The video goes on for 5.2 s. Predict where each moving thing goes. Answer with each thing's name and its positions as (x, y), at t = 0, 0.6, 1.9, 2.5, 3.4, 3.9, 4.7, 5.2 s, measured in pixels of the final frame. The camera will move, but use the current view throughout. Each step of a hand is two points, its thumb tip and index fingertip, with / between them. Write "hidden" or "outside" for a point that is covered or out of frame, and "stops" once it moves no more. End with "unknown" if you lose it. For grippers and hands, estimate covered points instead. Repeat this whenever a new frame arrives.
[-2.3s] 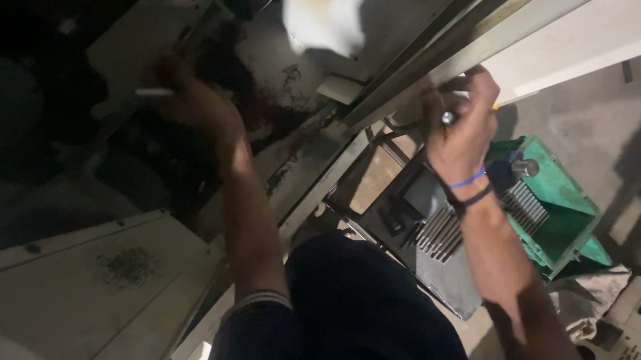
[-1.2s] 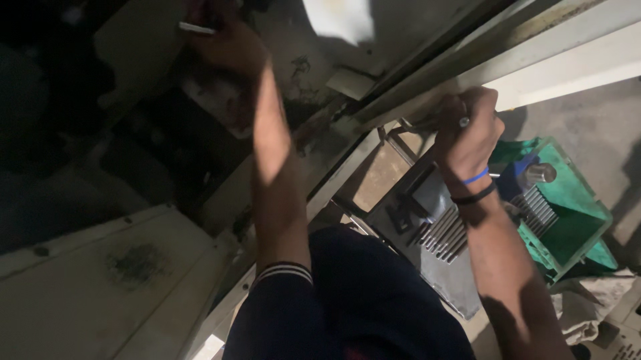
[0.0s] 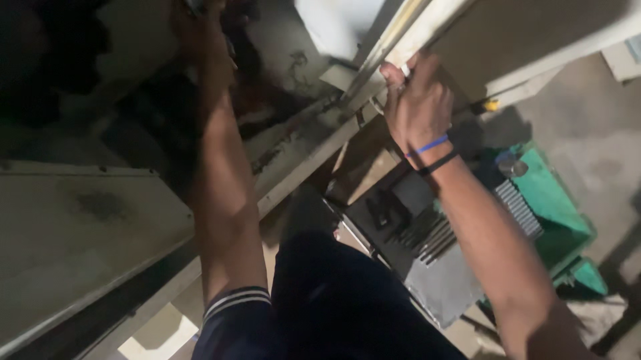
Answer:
left sliding machine door: (75, 240) (75, 240) (75, 240) (75, 240) outside outside (89, 188) (89, 188)
right sliding machine door: (521, 35) (521, 35) (256, 77) (219, 161) (257, 139) (255, 128) (231, 84) (231, 84)
short steel rod: hidden (137, 50) outside outside (36, 288) (136, 236) (189, 236) (250, 261)
short steel rod: (406, 72) (401, 91) hidden (191, 198) (173, 202) (195, 217) (215, 230) (252, 260)
left hand: outside (145, 32)/(141, 20) outside outside (79, 249)/outside (159, 233)/(71, 169) (198, 242)/(195, 222) (260, 263)/(256, 240)
right hand: (386, 69)/(416, 64) (400, 91)/(408, 73) (266, 73)/(274, 65) (165, 200)/(187, 182) (156, 202)/(172, 167) (147, 207)/(168, 158) (230, 210)/(216, 205) (256, 224)/(238, 221)

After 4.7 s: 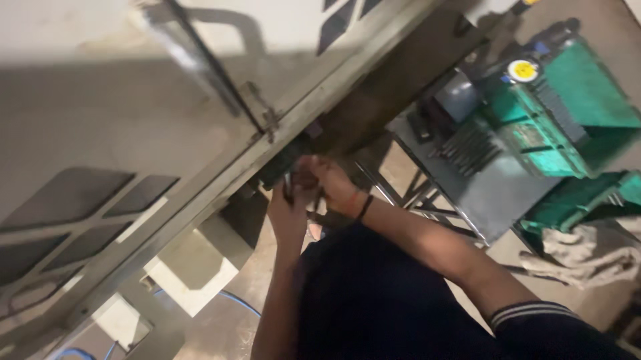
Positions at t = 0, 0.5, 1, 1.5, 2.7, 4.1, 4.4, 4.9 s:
short steel rod: (288, 185) (345, 192) (355, 196) (364, 200) (362, 205) (409, 224) (405, 226) (404, 234)
short steel rod: (306, 180) (345, 196) (363, 206) (380, 215) (366, 198) (425, 218) (424, 219) (412, 226)
dark U-shaped snap gauge: (416, 116) (416, 116) (416, 116) (416, 116) (430, 106) (412, 228) (411, 229) (402, 215)
left hand: (298, 185)/(288, 173) (354, 191)/(344, 174) (298, 243)/(300, 236) (379, 205)/(368, 198) (380, 216)/(375, 209) (413, 231)/(408, 234) (411, 231)/(406, 231) (421, 227)/(410, 229)
right hand: (313, 158)/(299, 160) (338, 166)/(321, 171) (431, 165)/(417, 167) (423, 189)/(414, 185) (438, 119)/(442, 109) (421, 223)/(409, 216) (416, 214)/(404, 217) (404, 223)/(394, 213)

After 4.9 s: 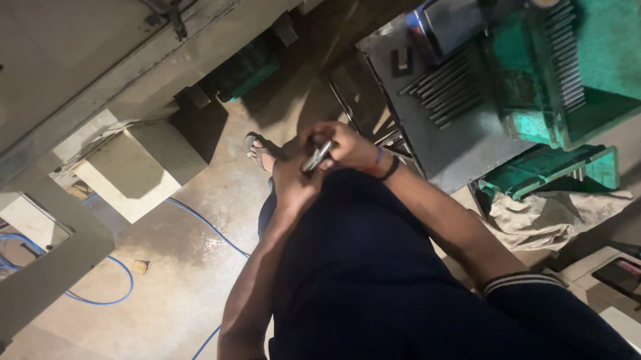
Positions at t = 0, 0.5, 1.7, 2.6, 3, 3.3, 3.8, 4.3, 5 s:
short steel rod: (311, 163) (326, 135) (327, 156) (282, 159) (284, 160) (291, 158) (293, 161) (293, 163) (306, 167)
dark U-shaped snap gauge: (322, 145) (323, 126) (329, 159) (395, 51) stops
dark U-shaped snap gauge: (402, 63) (402, 63) (402, 63) (402, 63) (402, 63) (403, 77) (405, 79) (395, 85) (390, 101)
left hand: (329, 158)/(319, 159) (330, 142)/(321, 135) (327, 168)/(316, 156) (305, 160)/(287, 175) (307, 161)/(288, 177) (311, 161)/(294, 173) (312, 163)/(295, 175) (311, 165)/(294, 176) (317, 171)/(302, 176)
right hand: (313, 151)/(306, 139) (341, 110)/(311, 117) (323, 142)/(313, 140) (396, 56)/(403, 61) (389, 85)/(411, 80) (379, 103)/(399, 86) (385, 105)/(402, 82) (383, 112)/(391, 98) (386, 110)/(395, 97)

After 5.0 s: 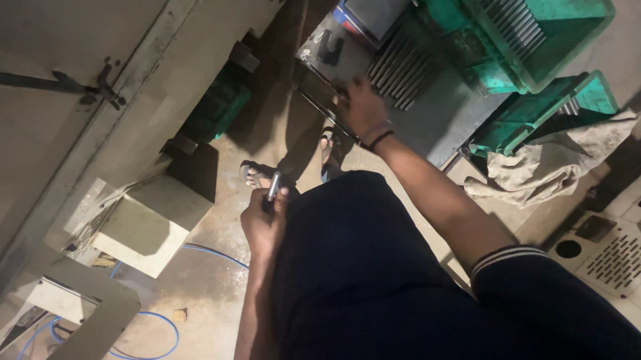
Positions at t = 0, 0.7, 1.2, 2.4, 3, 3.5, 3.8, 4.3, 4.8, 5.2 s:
short steel rod: (273, 188) (307, 173) (310, 181) (280, 187) (273, 190) (268, 211) (252, 216) (266, 220) (270, 226) (276, 205)
short steel rod: hidden hidden hidden (299, 175) (302, 186) (301, 184) (281, 184) (291, 186) (289, 191) (302, 187)
dark U-shaped snap gauge: (342, 93) (312, 171) (308, 182) (301, 137) (311, 134) (320, 114) (306, 177) (313, 178) (315, 177) (320, 180)
left hand: (284, 189)/(274, 196) (298, 189)/(286, 190) (291, 200)/(290, 199) (303, 191)/(283, 191) (304, 199)/(285, 199) (289, 216)/(286, 204) (268, 218)/(260, 209) (268, 218)/(262, 211) (269, 218)/(261, 215) (279, 215)/(278, 206)
right hand: (341, 103)/(345, 88) (303, 167)/(292, 165) (297, 172)/(287, 176) (289, 134)/(273, 131) (298, 138)/(274, 135) (304, 120)/(288, 116) (278, 174)/(268, 174) (277, 173)/(271, 178) (281, 173)/(274, 178) (285, 168)/(279, 181)

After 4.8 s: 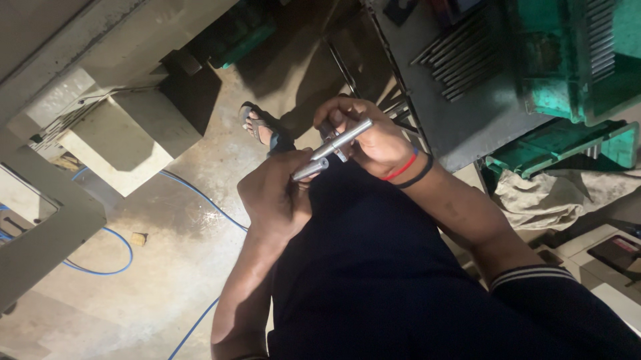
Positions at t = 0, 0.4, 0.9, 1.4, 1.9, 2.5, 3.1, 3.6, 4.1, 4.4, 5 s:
short steel rod: (309, 170) (314, 152) (274, 175) (263, 135) (356, 107) (441, 175) outside outside outside outside outside
short steel rod: (342, 139) (347, 141) (284, 174) (270, 117) (359, 100) (439, 152) outside outside (635, 3) outside (617, 6)
dark U-shaped snap gauge: (335, 143) (338, 148) (323, 113) (390, 35) (399, 45) stops
left hand: (309, 161)/(305, 154) (314, 163)/(316, 154) (313, 150)/(300, 168) (287, 136)/(276, 160) (349, 126)/(345, 116) (428, 166)/(427, 149) (636, 106)/outside (632, 22)/(624, 21) (608, 21)/(598, 3) (583, 24)/(576, 7) (561, 11)/(559, 7)
right hand: (332, 119)/(320, 123) (338, 115)/(325, 128) (336, 103)/(327, 103) (392, 39)/(394, 34) (358, 90)/(342, 74) (427, 136)/(421, 126) (571, 183)/(570, 174) (572, 227)/(564, 222) (577, 225)/(569, 222) (571, 233)/(563, 230) (579, 236)/(570, 233)

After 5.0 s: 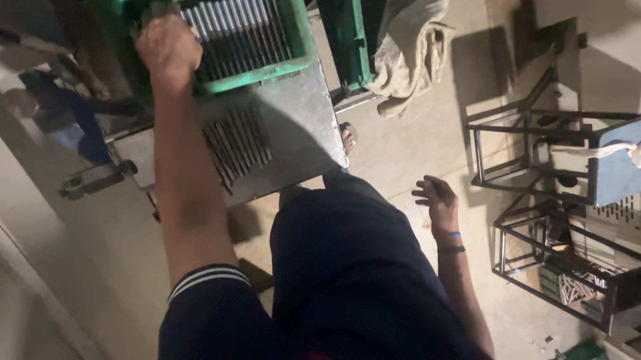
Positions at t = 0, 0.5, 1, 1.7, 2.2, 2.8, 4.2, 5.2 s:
beige cloth rag: (413, 55) (413, 55) (413, 55) (321, 201) (182, 326) outside outside (203, 259)
left hand: (185, 40)/(180, 37) (273, 53)/(261, 38) (337, 197)/(337, 180) (343, 233)/(344, 211) (205, 356)/(198, 339) outside outside outside
right hand: (427, 186)/(426, 180) (428, 191)/(426, 185) (431, 143)/(467, 118) (307, 212)/(308, 175) (162, 327)/(146, 289) outside outside (228, 248)/(245, 208)

